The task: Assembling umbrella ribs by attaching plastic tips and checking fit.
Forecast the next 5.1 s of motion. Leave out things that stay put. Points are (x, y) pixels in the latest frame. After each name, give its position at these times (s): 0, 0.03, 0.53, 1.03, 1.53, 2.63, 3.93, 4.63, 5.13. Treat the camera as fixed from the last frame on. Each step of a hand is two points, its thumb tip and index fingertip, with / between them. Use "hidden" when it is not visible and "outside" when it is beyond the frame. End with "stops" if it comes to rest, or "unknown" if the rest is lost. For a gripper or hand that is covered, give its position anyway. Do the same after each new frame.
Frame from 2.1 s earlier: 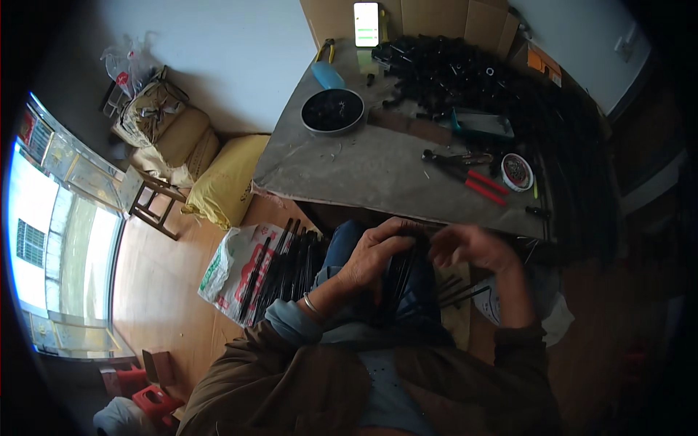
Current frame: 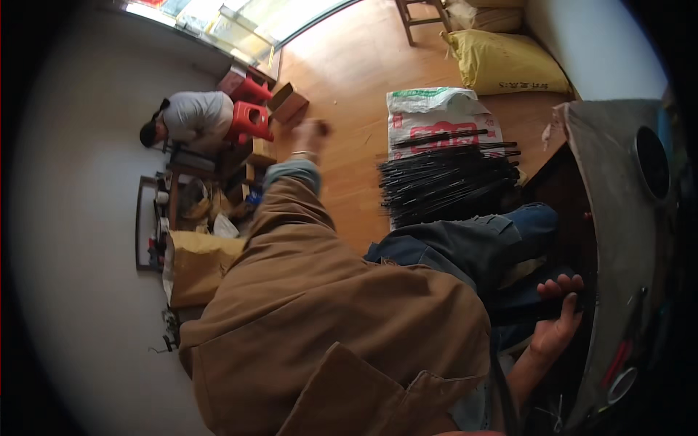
bundle of black umbrella ribs: (523, 314) (518, 312) (507, 296) (463, 298) (473, 332) (480, 319) (488, 313) (493, 321) (493, 319)
black plastic umbrella runner: hidden hidden (262, 147) (517, 179) (577, 243) (585, 232) (590, 226) (567, 231) (567, 232)
left hand: (322, 115)/(321, 116) (297, 123)/(296, 123) (276, 141)/(272, 143) (527, 193)/(535, 194) (584, 249)/(588, 258) (594, 252)/(600, 250) (597, 258)/(597, 254) (574, 263)/(579, 254) (573, 265)/(579, 259)
right hand: (574, 295)/(574, 274) (572, 292)/(572, 271) (561, 262)/(564, 245) (547, 258)/(546, 247) (559, 297)/(557, 280) (562, 292)/(560, 276) (566, 283)/(563, 273) (562, 280)/(559, 271) (555, 276)/(554, 272)

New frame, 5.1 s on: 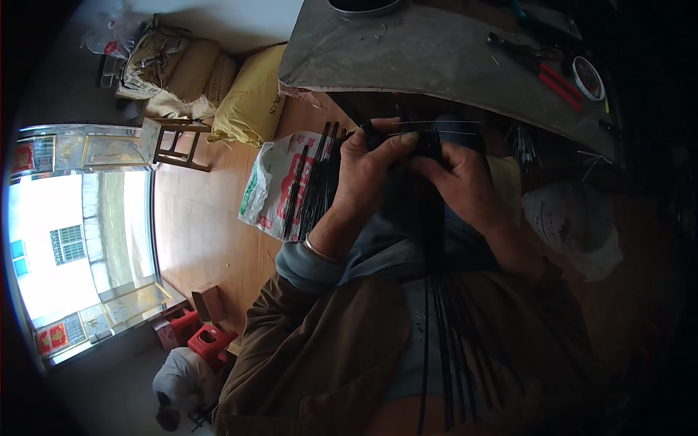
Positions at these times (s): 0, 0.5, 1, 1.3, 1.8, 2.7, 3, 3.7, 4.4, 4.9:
black plastic umbrella runner: (373, 135) (378, 138) (378, 145) (387, 139) (401, 92) (411, 89) (413, 90) (407, 95) (412, 101) (420, 101)
left hand: (409, 137)/(408, 126) (412, 141)/(413, 130) (409, 145)/(416, 136) (411, 140)/(417, 133) (397, 80)/(424, 74) (415, 84)/(431, 82) (418, 90)/(432, 83) (403, 84)/(423, 90) (421, 141)/(418, 121) (422, 139)/(425, 120)
right hand: (416, 160)/(414, 157) (419, 158)/(412, 166) (418, 162)/(414, 173) (414, 162)/(412, 141) (409, 157)/(412, 134) (414, 149)/(414, 138) (415, 149)/(416, 141) (414, 149)/(415, 139) (422, 153)/(419, 143) (426, 156)/(418, 155)

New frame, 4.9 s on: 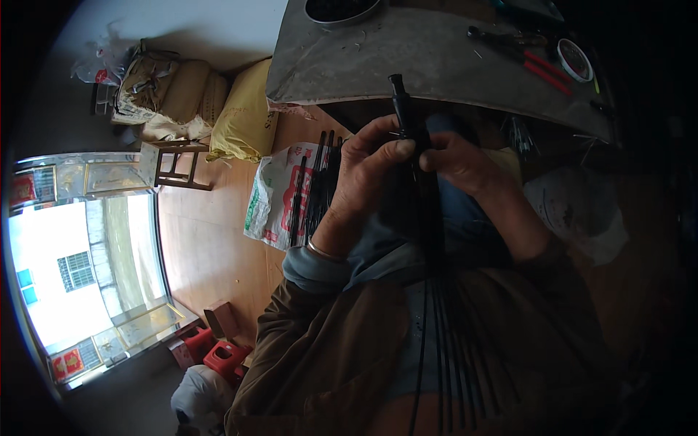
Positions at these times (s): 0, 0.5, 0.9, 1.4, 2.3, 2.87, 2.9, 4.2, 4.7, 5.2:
bundle of black umbrella ribs: (433, 242) (432, 245) (430, 229) (392, 152) (378, 165) (376, 165) (376, 164) (378, 174) (379, 180) (391, 179)
black plastic umbrella runner: (402, 105) (400, 104) (423, 94) (399, 63) (382, 81) (377, 76) (377, 76) (379, 87) (379, 95) (393, 92)
left hand: (408, 143)/(409, 123) (404, 148)/(414, 118) (430, 322)/(470, 220) (405, 93)/(395, 75) (388, 122)/(382, 97) (383, 115)/(375, 93) (383, 115)/(375, 93) (385, 121)/(390, 105) (376, 124)/(397, 111) (387, 110)/(421, 113)
right hand: (415, 158)/(408, 158) (413, 151)/(396, 144) (424, 129)/(418, 128) (403, 99)/(397, 86) (395, 127)/(398, 137) (392, 129)/(390, 128) (392, 129)/(391, 128) (390, 140)/(405, 144) (385, 153)/(391, 142) (399, 149)/(388, 119)

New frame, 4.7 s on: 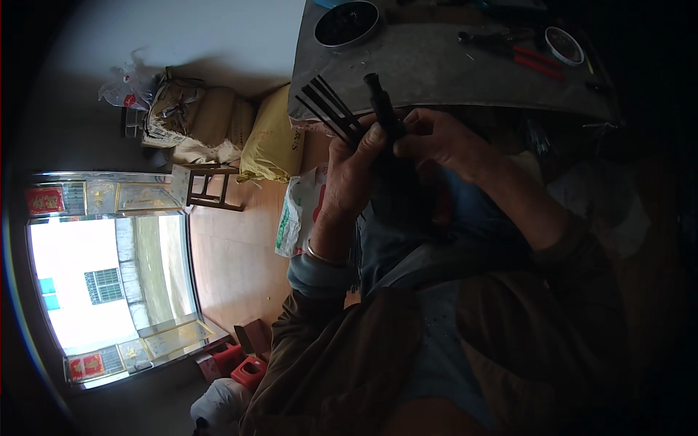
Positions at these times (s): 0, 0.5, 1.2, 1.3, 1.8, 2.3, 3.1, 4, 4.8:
bundle of black umbrella ribs: (388, 177) (398, 174) (393, 158) (393, 158) (399, 155) (394, 148) (393, 152) (395, 159) (387, 161)
black plastic umbrella runner: (381, 102) (392, 98) (373, 90) (372, 90) (379, 94) (378, 91) (377, 87) (385, 97) (385, 99)
red-handled pincers: (510, 52) (510, 52) (510, 52) (510, 52) (510, 52) (498, 49) (457, 117) (471, 171) (452, 176)
left hand: (378, 126)/(398, 114) (384, 112)/(418, 114) (369, 107)/(393, 98) (369, 106)/(390, 96) (382, 111)/(396, 89) (379, 110)/(406, 113) (377, 104)/(400, 111) (376, 111)/(415, 126) (372, 110)/(411, 132)
right hand: (391, 152)/(398, 145) (403, 147)/(393, 124) (403, 120)/(406, 119) (410, 119)/(410, 122) (428, 110)/(424, 113) (506, 60)/(517, 54) (484, 120)/(477, 101) (499, 204)/(488, 200) (481, 186)/(471, 217)

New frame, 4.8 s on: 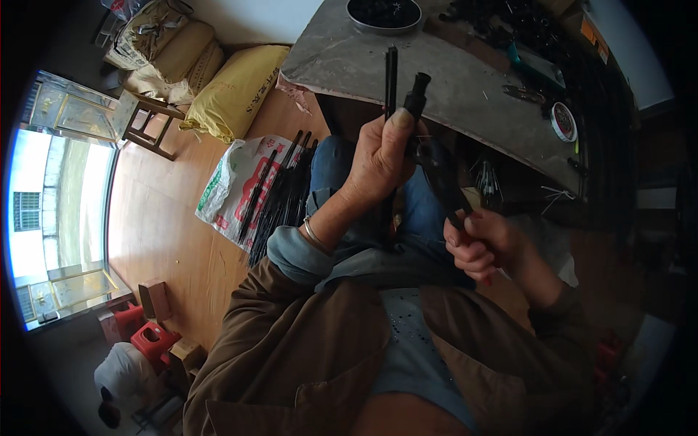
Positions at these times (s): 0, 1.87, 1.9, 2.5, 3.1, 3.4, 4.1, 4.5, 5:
bundle of black umbrella ribs: (390, 161) (382, 154) (383, 153) (394, 154) (383, 149) stops
black plastic umbrella runner: (416, 100) (395, 87) (395, 87) (411, 93) (401, 89) (411, 93) (414, 98) (409, 95) (406, 93)
red-handled pincers: (450, 198) (461, 151) (460, 151) (459, 194) (452, 179) (450, 179) (464, 186) (459, 191) (454, 175)
left hand: (402, 106)/(422, 142) (411, 103)/(410, 120) (412, 104)/(411, 119) (417, 105)/(424, 125) (387, 95)/(413, 121) (393, 98)/(422, 120) (408, 107)/(427, 128) (398, 102)/(423, 125) (382, 92)/(420, 129)
right hand: (472, 216)/(451, 240) (486, 173)/(492, 152) (483, 174)/(490, 153) (463, 232)/(454, 223) (462, 222)/(451, 206) (464, 201)/(461, 192) (482, 223)/(474, 213) (486, 210)/(474, 231) (463, 200)/(457, 185)

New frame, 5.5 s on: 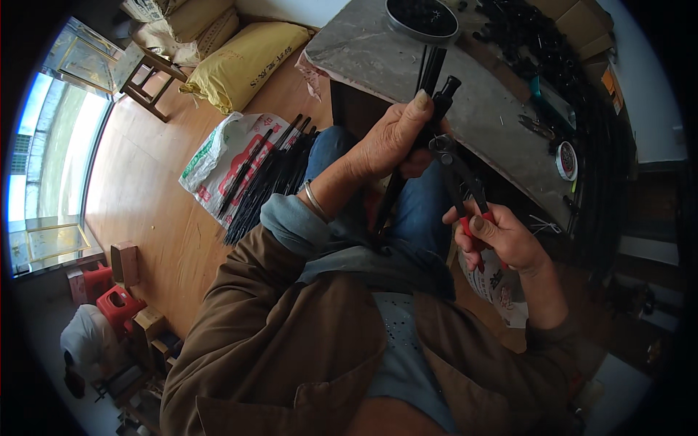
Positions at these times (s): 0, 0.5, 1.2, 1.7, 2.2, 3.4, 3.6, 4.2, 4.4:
bundle of black umbrella ribs: (409, 150) (410, 143) (418, 143) (430, 145) (420, 151) (373, 142) (374, 142) (373, 145) (379, 148)
black plastic umbrella runner: (443, 101) (441, 97) (438, 92) (448, 97) (436, 101) (387, 81) (390, 81) (394, 83) (403, 84)
red-handled pincers: (464, 194) (457, 199) (566, 156) (563, 140) (585, 135) (436, 95) (440, 93) (456, 90) (460, 94)
left hand: (421, 89)/(446, 144) (423, 87)/(445, 139) (426, 86)/(438, 129) (441, 92)/(447, 133) (431, 100)/(442, 136) (367, 82)/(410, 101) (370, 82)/(412, 102) (377, 91)/(409, 105) (384, 91)/(415, 104)
right hand: (474, 213)/(448, 220) (460, 211)/(445, 247) (568, 158)/(573, 156) (565, 149)/(570, 150) (577, 148)/(573, 150) (409, 109)/(395, 107) (411, 108)/(392, 97) (424, 104)/(413, 104) (429, 104)/(420, 111)

